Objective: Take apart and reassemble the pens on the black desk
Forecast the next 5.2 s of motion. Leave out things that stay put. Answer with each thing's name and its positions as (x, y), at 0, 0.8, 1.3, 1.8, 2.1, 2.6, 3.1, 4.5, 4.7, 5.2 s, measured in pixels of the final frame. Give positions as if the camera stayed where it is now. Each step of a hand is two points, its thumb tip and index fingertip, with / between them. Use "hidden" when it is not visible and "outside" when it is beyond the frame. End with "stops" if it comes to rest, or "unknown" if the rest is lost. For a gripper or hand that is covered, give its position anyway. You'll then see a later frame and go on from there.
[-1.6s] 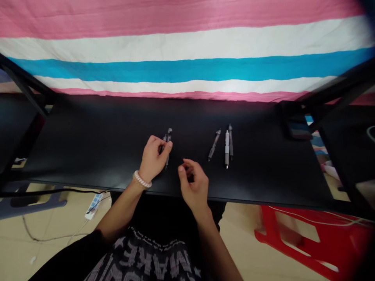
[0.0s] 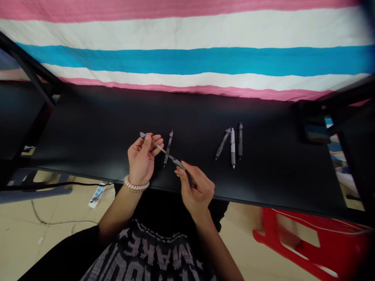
grey-black click pen: (168, 156) (168, 155) (170, 156) (171, 158) (170, 157) (165, 168) (223, 147) (202, 148) stops
grey-black click pen: (168, 148) (168, 148) (168, 148) (168, 148) (168, 148) (168, 148) (169, 137) (166, 153) (168, 155) (171, 158)
left hand: (152, 135)/(154, 136) (165, 143)/(158, 133) (163, 143)/(161, 139) (163, 144)/(162, 142) (163, 144)/(163, 144) (149, 139)/(161, 148) (171, 142)/(168, 133) (159, 140)/(159, 136) (153, 138)/(153, 135) (159, 143)/(158, 139)
right hand: (180, 170)/(178, 161) (182, 166)/(175, 168) (178, 168)/(184, 157) (179, 168)/(178, 165) (181, 167)/(174, 174) (171, 179)/(168, 176) (224, 160)/(233, 159) (177, 171)/(177, 165) (182, 171)/(180, 166) (179, 170)/(181, 162)

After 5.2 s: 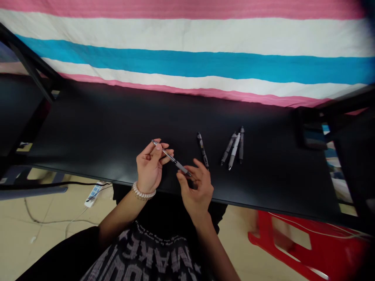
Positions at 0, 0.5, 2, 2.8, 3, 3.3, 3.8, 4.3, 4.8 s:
grey-black click pen: (174, 161) (176, 163) (168, 152) stops
white click pen: (234, 151) (234, 151) (234, 151) (205, 156) (188, 157) (180, 158) (181, 153) stops
grey-black click pen: (241, 145) (241, 145) (241, 145) (210, 140) (194, 141) (184, 142) (188, 150) stops
left hand: (163, 145)/(162, 141) (164, 146)/(164, 143) (196, 170)/(197, 155) (206, 178)/(210, 142) (191, 182)/(193, 143) (182, 180)/(185, 146) (183, 178)/(186, 146) (183, 180)/(186, 147) (183, 177)/(187, 150)
right hand: (182, 173)/(184, 164) (182, 172)/(181, 168) (224, 160)/(225, 157) (207, 145)/(204, 138) (192, 148)/(188, 141) (183, 151)/(181, 142) (187, 159)/(188, 153) stops

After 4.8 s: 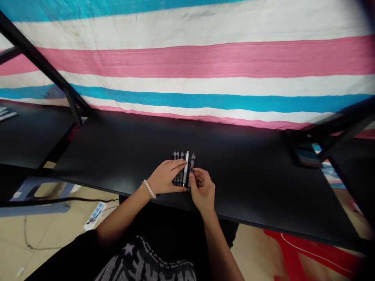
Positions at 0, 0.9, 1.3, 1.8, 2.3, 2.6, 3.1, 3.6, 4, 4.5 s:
grey-black click pen: (192, 167) (189, 165) (192, 165) (174, 182) (173, 180) (171, 178) (173, 177) (170, 177) stops
left hand: (187, 192)/(190, 166) (187, 192)/(190, 166) (187, 192)/(188, 163) (167, 166)/(172, 163) (162, 165)/(164, 165) (158, 164)/(161, 163) (150, 160)/(152, 159) (155, 161)/(157, 161) stops
right hand: (190, 173)/(192, 170) (190, 171)/(189, 168) (192, 172)/(195, 168) (181, 189)/(174, 187) (180, 192)/(180, 183) (182, 190)/(183, 182) (185, 191)/(183, 187) (179, 188)/(179, 180) (178, 189)/(179, 181) (180, 190)/(179, 184)

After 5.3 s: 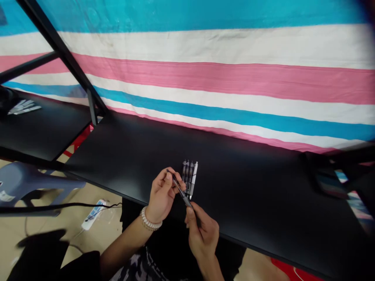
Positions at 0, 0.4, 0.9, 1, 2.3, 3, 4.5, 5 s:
white click pen: (194, 180) (194, 180) (194, 180) (194, 180) (196, 177) (185, 197) (185, 193) (185, 192)
grey-black click pen: (183, 194) (185, 195) (177, 197) (176, 198) (245, 179) stops
left hand: (172, 173)/(175, 173) (175, 173)/(177, 173) (165, 170)/(171, 174) (166, 173)/(169, 174) (177, 185)/(178, 180) (187, 181)/(190, 179) (173, 175)/(174, 174) (172, 173)/(173, 172)
right hand: (188, 209)/(185, 203) (190, 209)/(186, 204) (183, 210)/(178, 207) (182, 210)/(176, 209) (193, 190)/(189, 188) (188, 214)/(185, 207) (191, 208)/(192, 197) (197, 211)/(195, 206)

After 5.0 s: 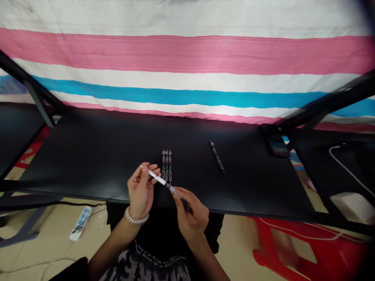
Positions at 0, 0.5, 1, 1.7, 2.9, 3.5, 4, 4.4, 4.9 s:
grey-black click pen: (170, 166) (170, 166) (170, 166) (170, 166) (170, 166) (173, 166) (163, 178) stops
white click pen: (162, 181) (164, 182) (160, 180) (157, 183) (206, 161) stops
left hand: (147, 165)/(149, 164) (149, 166)/(152, 165) (146, 165)/(148, 164) (149, 166)/(152, 166) (161, 171)/(161, 162) (165, 175)/(169, 170) (156, 164)/(158, 160) (153, 163)/(154, 162) (147, 160)/(148, 159)
right hand: (177, 195)/(174, 191) (175, 193)/(170, 188) (172, 191)/(170, 184) (171, 185)/(168, 205) (210, 173)/(214, 169) (176, 180)/(174, 181) (175, 189)/(165, 193) (176, 188)/(173, 183) (176, 188)/(173, 183)

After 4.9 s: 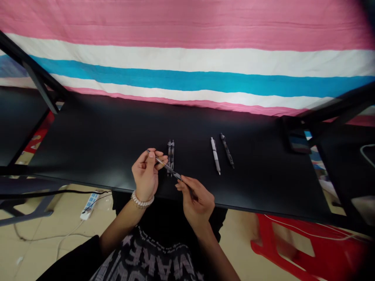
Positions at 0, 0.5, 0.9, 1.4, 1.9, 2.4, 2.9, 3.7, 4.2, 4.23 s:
grey-black click pen: (172, 158) (172, 158) (172, 158) (172, 158) (172, 158) (178, 157) (171, 172) (170, 166) (174, 169) (174, 169)
grey-black click pen: (171, 171) (172, 169) (169, 169) (162, 172) (189, 168) (205, 158) stops
left hand: (153, 151)/(154, 150) (158, 154)/(159, 153) (157, 154)/(158, 152) (147, 151)/(155, 154) (151, 150)/(165, 139) (170, 165)/(174, 156) (165, 157)/(169, 150) (157, 150)/(157, 149) stops
right hand: (183, 182)/(180, 177) (180, 181)/(180, 172) (180, 179)/(176, 178) (172, 186)/(167, 199) (194, 181)/(188, 183) (173, 173)/(171, 170) (174, 187)/(173, 180) (178, 180)/(177, 174) (183, 183)/(179, 178) (183, 182)/(178, 177)

